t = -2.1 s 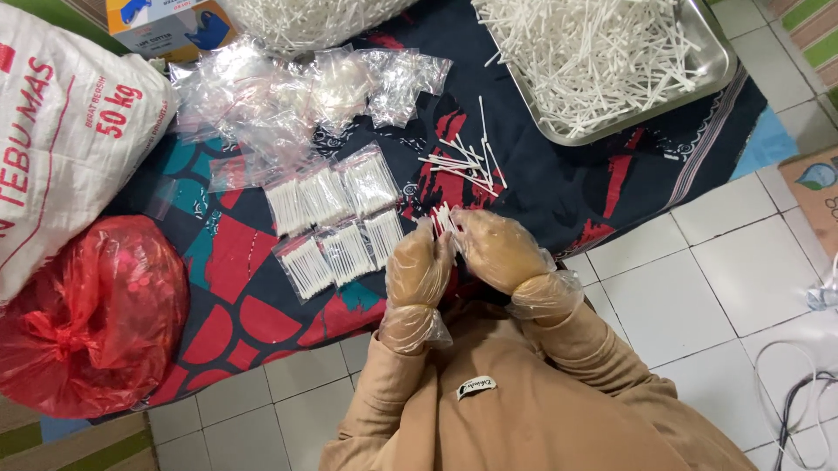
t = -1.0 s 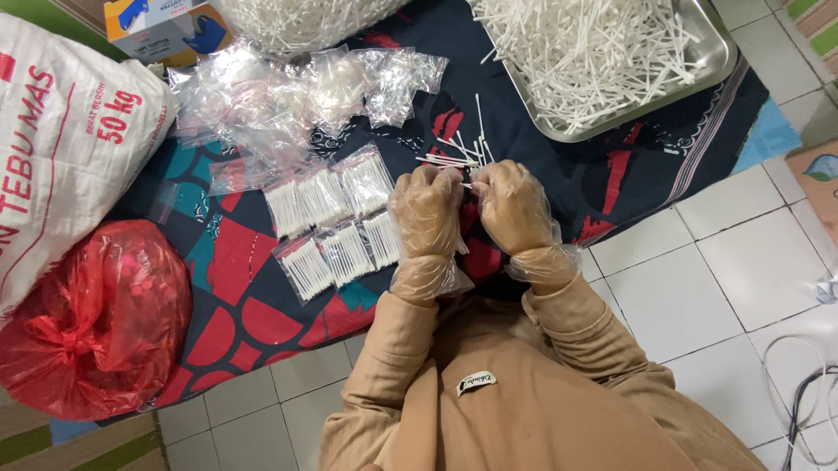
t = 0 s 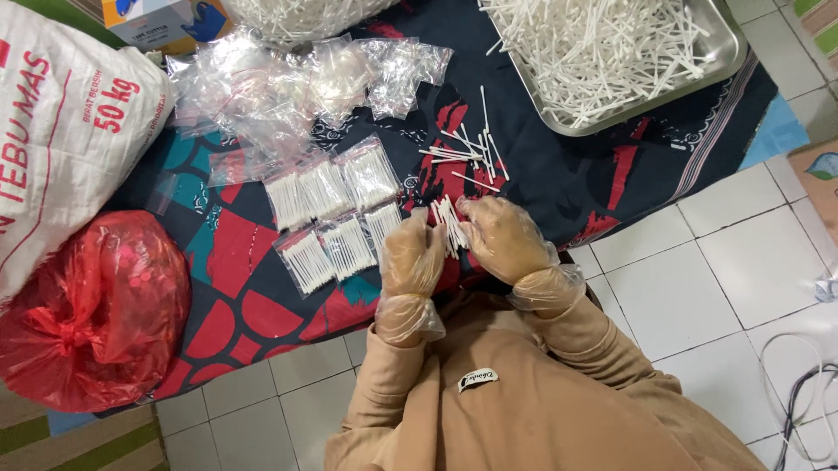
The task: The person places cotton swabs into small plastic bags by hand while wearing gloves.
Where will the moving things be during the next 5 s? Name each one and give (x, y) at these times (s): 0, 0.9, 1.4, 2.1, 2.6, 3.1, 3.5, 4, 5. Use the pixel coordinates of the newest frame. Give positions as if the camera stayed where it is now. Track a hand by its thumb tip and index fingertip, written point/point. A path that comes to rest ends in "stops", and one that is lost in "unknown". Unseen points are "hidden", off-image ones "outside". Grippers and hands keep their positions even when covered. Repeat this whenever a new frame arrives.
white cotton swab: (498, 156) (498, 156) (498, 156) (498, 156) (498, 156) (491, 176) (463, 215) hidden hidden
left hand: (443, 227)/(432, 222) (447, 206)/(445, 198) (462, 190)/(457, 188) (442, 223)/(442, 219) (466, 184)/(462, 173) (485, 185)/(480, 181) (453, 209)/(454, 216) (441, 216)/(435, 221) (480, 178)/(473, 175)
right hand: (465, 226)/(461, 213) (483, 196)/(480, 183) (481, 196)/(485, 198) (478, 213)/(473, 207) (499, 183)/(514, 169) (502, 189)/(505, 187) (471, 218)/(468, 210) (488, 196)/(490, 193) (491, 193)/(486, 192)

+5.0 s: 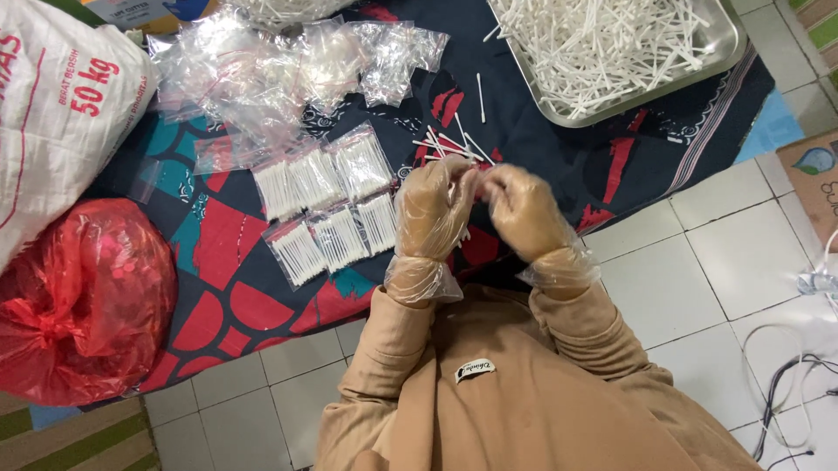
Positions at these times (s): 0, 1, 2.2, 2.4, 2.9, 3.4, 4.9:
small clear zip bag: hidden hidden hidden hidden hidden (378, 48) (357, 43)
stack of empty clear bags: (399, 60) (399, 60) (399, 60) (399, 60) (406, 61) (395, 44) (365, 64)
left hand: (478, 170)/(471, 168) (434, 211)/(431, 209) (410, 121)/(381, 105) (411, 111)/(387, 104) (411, 103)/(395, 99) (358, 95)/(320, 70) (380, 97)/(319, 46)
right hand: (488, 187)/(483, 185) (465, 195)/(461, 182) (412, 99)/(403, 75) (414, 102)/(407, 78) (417, 104)/(410, 92) (358, 66)/(352, 40) (367, 7)/(370, 15)

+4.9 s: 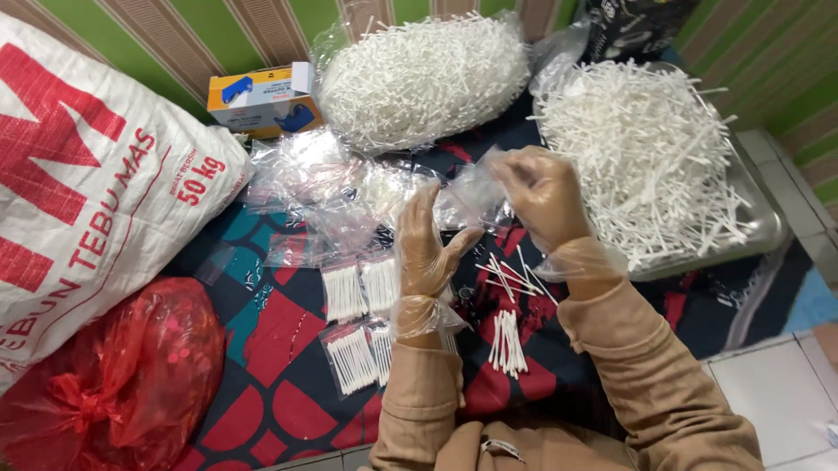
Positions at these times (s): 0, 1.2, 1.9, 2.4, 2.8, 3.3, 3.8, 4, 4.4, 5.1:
small clear zip bag: (474, 191) (518, 402) (528, 404) (516, 405) (500, 400) (505, 405) (526, 402) (532, 417) (504, 406) (499, 405)
stack of empty clear bags: (469, 201) (502, 210) stops
white cotton swab: hidden hidden hidden hidden hidden (530, 340) (576, 380) (552, 419) hidden hidden
left hand: (480, 233)/(437, 184) (541, 389)/(527, 371) (555, 413)/(560, 376) (555, 409)/(533, 378) (529, 398)/(512, 372) (536, 404)/(518, 376) (552, 401)/(537, 368) (556, 405)/(549, 376) (540, 403)/(518, 388) (533, 396)/(512, 378)
right hand: (490, 166)/(491, 172) (551, 401)/(553, 390) (539, 383)/(544, 384) (553, 372)/(549, 364) (522, 341)/(527, 338) (531, 327)/(527, 322) (600, 360)/(612, 363) (554, 410)/(568, 414) (564, 372)/(557, 369) (535, 327)/(530, 327)

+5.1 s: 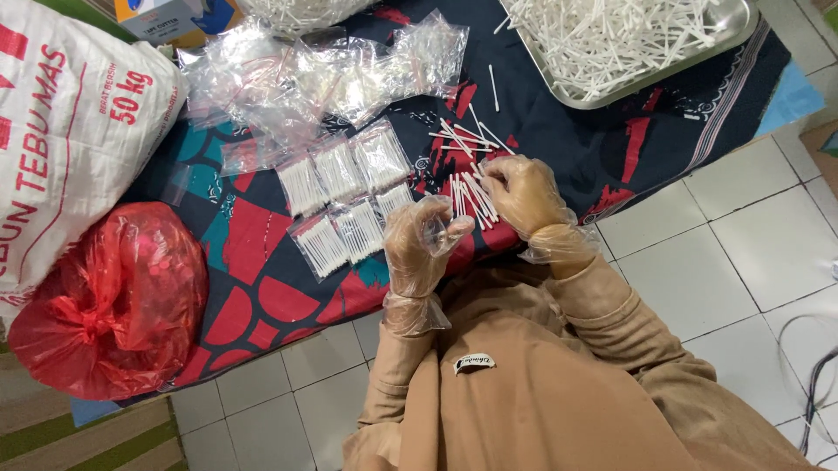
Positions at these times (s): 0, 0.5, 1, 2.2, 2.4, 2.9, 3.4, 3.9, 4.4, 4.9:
small clear zip bag: (439, 233) (446, 232) (464, 234) (439, 227) (443, 231) (459, 232) (436, 230) (436, 230) (450, 231) (448, 235)
white cotton swab: hidden (485, 163) (476, 223) hidden hidden hidden hidden hidden hidden hidden
left hand: (470, 219)/(445, 204) (477, 220)/(455, 201) (484, 228)/(472, 201) (473, 217)/(439, 202) (480, 218)/(452, 206) (475, 226)/(466, 208) (473, 220)/(447, 203) (467, 219)/(444, 203) (484, 223)/(460, 202) (468, 219)/(451, 194)
right hand: (487, 178)/(483, 179) (490, 181)/(491, 160) (489, 202)/(499, 196) (485, 173)/(493, 171) (489, 168)/(494, 165) (470, 209)/(468, 198) (478, 176)/(473, 181) (483, 178)/(488, 173) (495, 172)/(494, 168) (450, 221)/(452, 223)

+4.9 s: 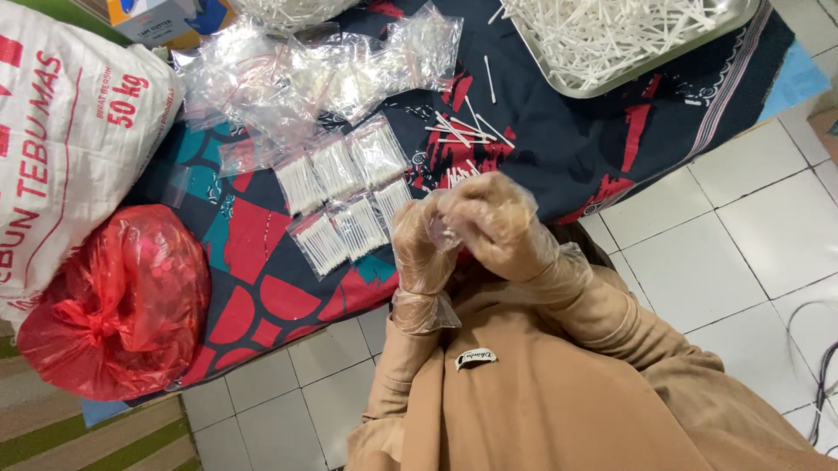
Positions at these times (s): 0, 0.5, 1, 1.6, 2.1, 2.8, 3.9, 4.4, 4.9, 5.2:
small clear zip bag: (445, 229) (430, 223) (438, 225) (447, 233) (415, 231) (449, 230) (418, 231) (429, 231) (436, 229) (447, 232)
white cotton swab: hidden hidden hidden hidden (466, 186) (471, 219) hidden hidden hidden hidden
left hand: (465, 212)/(447, 188) (465, 212)/(438, 197) (472, 214)/(446, 195) (479, 223)/(455, 210) (437, 213)/(424, 202) (482, 220)/(459, 203) (450, 215)/(428, 203) (460, 218)/(440, 209) (468, 218)/(448, 205) (484, 231)/(458, 209)
right hand: (445, 214)/(448, 217) (473, 178)/(480, 172) (498, 146)/(490, 133) (439, 222)/(446, 226) (469, 194)/(469, 187) (488, 200)/(496, 189) (474, 164)/(482, 157) (477, 167)/(482, 167) (485, 165)/(483, 153) (494, 178)/(502, 175)

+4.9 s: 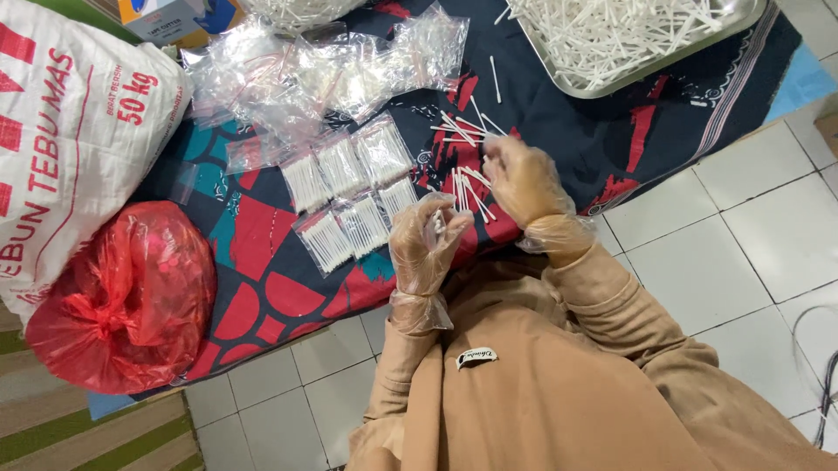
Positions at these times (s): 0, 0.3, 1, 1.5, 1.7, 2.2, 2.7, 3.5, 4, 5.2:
white cotton swab: hidden hidden hidden hidden (487, 142) (456, 230) hidden hidden hidden hidden
white cotton swab: hidden hidden hidden hidden hidden hidden hidden (476, 163) (481, 210) hidden
left hand: (471, 216)/(452, 203) (488, 229)/(462, 207) (471, 222)/(445, 205) (474, 219)/(448, 207) (477, 220)/(451, 205) (477, 240)/(462, 209) (481, 231)/(462, 209) (459, 217)/(435, 209) (484, 223)/(462, 207) (465, 216)/(439, 205)
right hand: (489, 165)/(487, 153) (498, 175)/(506, 173) (480, 174)/(483, 163) (484, 160)/(473, 151) (499, 147)/(496, 142) (454, 218)/(457, 220) (453, 224)/(458, 228) (483, 166)/(486, 163) (488, 186)/(495, 171) (478, 174)/(485, 168)

